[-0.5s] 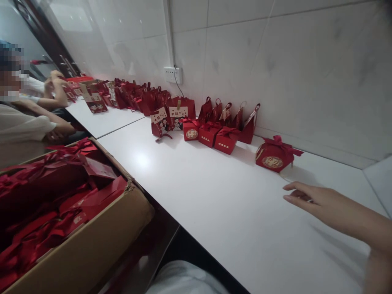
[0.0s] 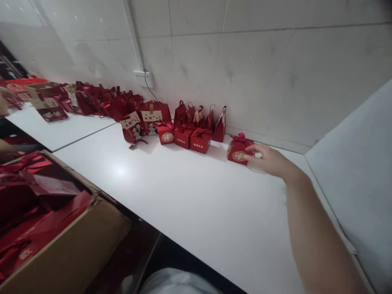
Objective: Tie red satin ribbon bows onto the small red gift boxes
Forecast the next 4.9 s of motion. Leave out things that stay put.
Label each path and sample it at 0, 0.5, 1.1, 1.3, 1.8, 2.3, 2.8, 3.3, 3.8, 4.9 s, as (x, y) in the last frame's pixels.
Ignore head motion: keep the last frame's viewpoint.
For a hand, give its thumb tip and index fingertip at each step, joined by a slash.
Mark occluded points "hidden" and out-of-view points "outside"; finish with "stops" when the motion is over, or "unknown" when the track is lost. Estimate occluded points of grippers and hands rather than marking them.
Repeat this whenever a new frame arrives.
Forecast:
red gift box with satin bow, gold emblem and gold handles: (240, 150) (226, 160) (213, 181) (213, 181) (214, 180) (219, 177) stops
right hand: (246, 156)/(247, 153) (231, 165)/(231, 145) (236, 172)/(231, 167) (232, 171)/(227, 167) (226, 162)/(224, 161) (210, 180)/(205, 185) (202, 186)/(202, 193) (208, 182)/(207, 187) (210, 187)/(207, 191) (208, 182)/(206, 185)

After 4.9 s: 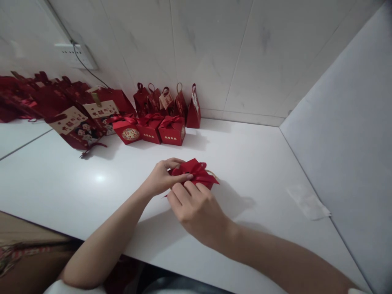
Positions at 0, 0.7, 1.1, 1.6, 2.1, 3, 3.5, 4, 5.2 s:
left hand: (191, 175)/(186, 178) (192, 178)/(175, 183) (192, 179)/(173, 183) (189, 174)/(174, 180) (190, 181)/(185, 182) (183, 173)/(179, 175) (189, 176)/(190, 174) (180, 170)/(175, 174) (189, 175)/(188, 176)
right hand: (180, 193)/(177, 197) (170, 202)/(170, 202) (171, 207)/(171, 207) (170, 205)/(170, 206) (170, 205)/(170, 207) (207, 169)/(203, 168) (199, 174)/(203, 178) (201, 174)/(206, 177) (201, 186)/(219, 198)

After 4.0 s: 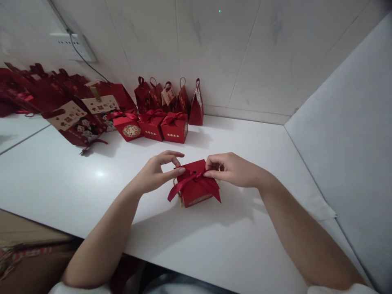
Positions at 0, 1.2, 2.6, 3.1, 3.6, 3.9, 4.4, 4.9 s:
red gift box with satin bow, gold emblem and gold handles: (197, 183) (193, 182) (192, 181) (192, 182) (190, 183) (188, 183) (190, 182) (191, 182)
left hand: (185, 169)/(179, 173) (194, 174)/(192, 175) (183, 162)/(185, 163) (187, 178)/(187, 170) (187, 172)/(181, 178) (186, 169)/(183, 178) (186, 170)/(179, 176) (187, 172)/(177, 177)
right hand: (207, 174)/(212, 177) (207, 186)/(226, 199) unknown

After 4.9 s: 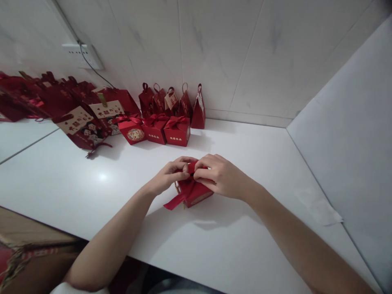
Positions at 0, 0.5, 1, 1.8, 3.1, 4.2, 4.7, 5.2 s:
left hand: (190, 175)/(180, 179) (190, 173)/(181, 179) (190, 174)/(184, 182) (192, 181)/(176, 182) (191, 175)/(176, 184) (188, 169)/(184, 183) (188, 169)/(187, 180) (187, 163)/(183, 173)
right hand: (199, 177)/(197, 182) (194, 177)/(195, 179) (208, 166)/(204, 167) (203, 181)/(210, 181) (208, 188)/(210, 183) (206, 171)/(204, 168) (194, 191)/(190, 196) (210, 192)/(210, 200)

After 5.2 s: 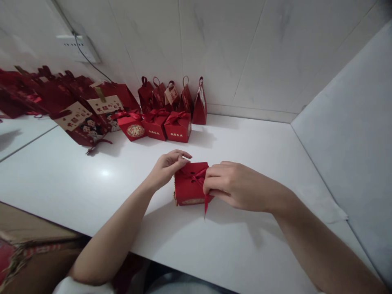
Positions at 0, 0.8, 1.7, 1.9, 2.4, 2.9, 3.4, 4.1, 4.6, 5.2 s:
red gift box with satin bow, gold emblem and gold handles: (192, 184) (191, 183) (198, 185) (198, 185) (199, 184) (198, 186) (199, 185) (196, 178) (198, 178) (200, 177)
left hand: (189, 159)/(184, 170) (191, 179)/(190, 176) (200, 180)/(197, 180) (199, 180)/(196, 181) (188, 165)/(176, 170) (185, 164)/(174, 182) (189, 170)/(178, 183) (188, 162)/(177, 173) (188, 164)/(175, 175) (197, 171)/(196, 169)
right hand: (212, 189)/(212, 197) (208, 174)/(205, 173) (211, 167)/(224, 175) (211, 166)/(223, 174) (213, 155)/(225, 174) (210, 175)/(224, 187) (209, 177)/(225, 194) (213, 178)/(221, 188) (217, 178)/(229, 186) (216, 157)/(216, 162)

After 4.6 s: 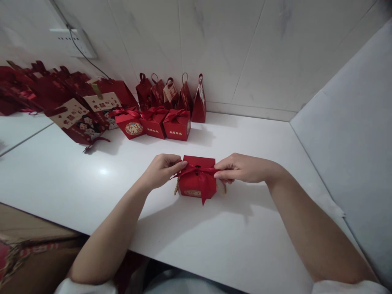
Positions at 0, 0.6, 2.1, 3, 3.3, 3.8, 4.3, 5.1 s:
left hand: (187, 162)/(174, 174) (196, 169)/(196, 168) (191, 161)/(190, 157) (187, 156)/(187, 163) (188, 154)/(191, 163) (193, 164)/(189, 161) (195, 178)/(198, 161) (196, 180)/(198, 162)
right hand: (216, 177)/(228, 184) (216, 155)/(215, 160) (189, 188)/(179, 181) (205, 189)/(206, 195) (215, 191)/(219, 198) (201, 195)/(210, 204) (192, 197)/(201, 214) (188, 213)/(204, 222)

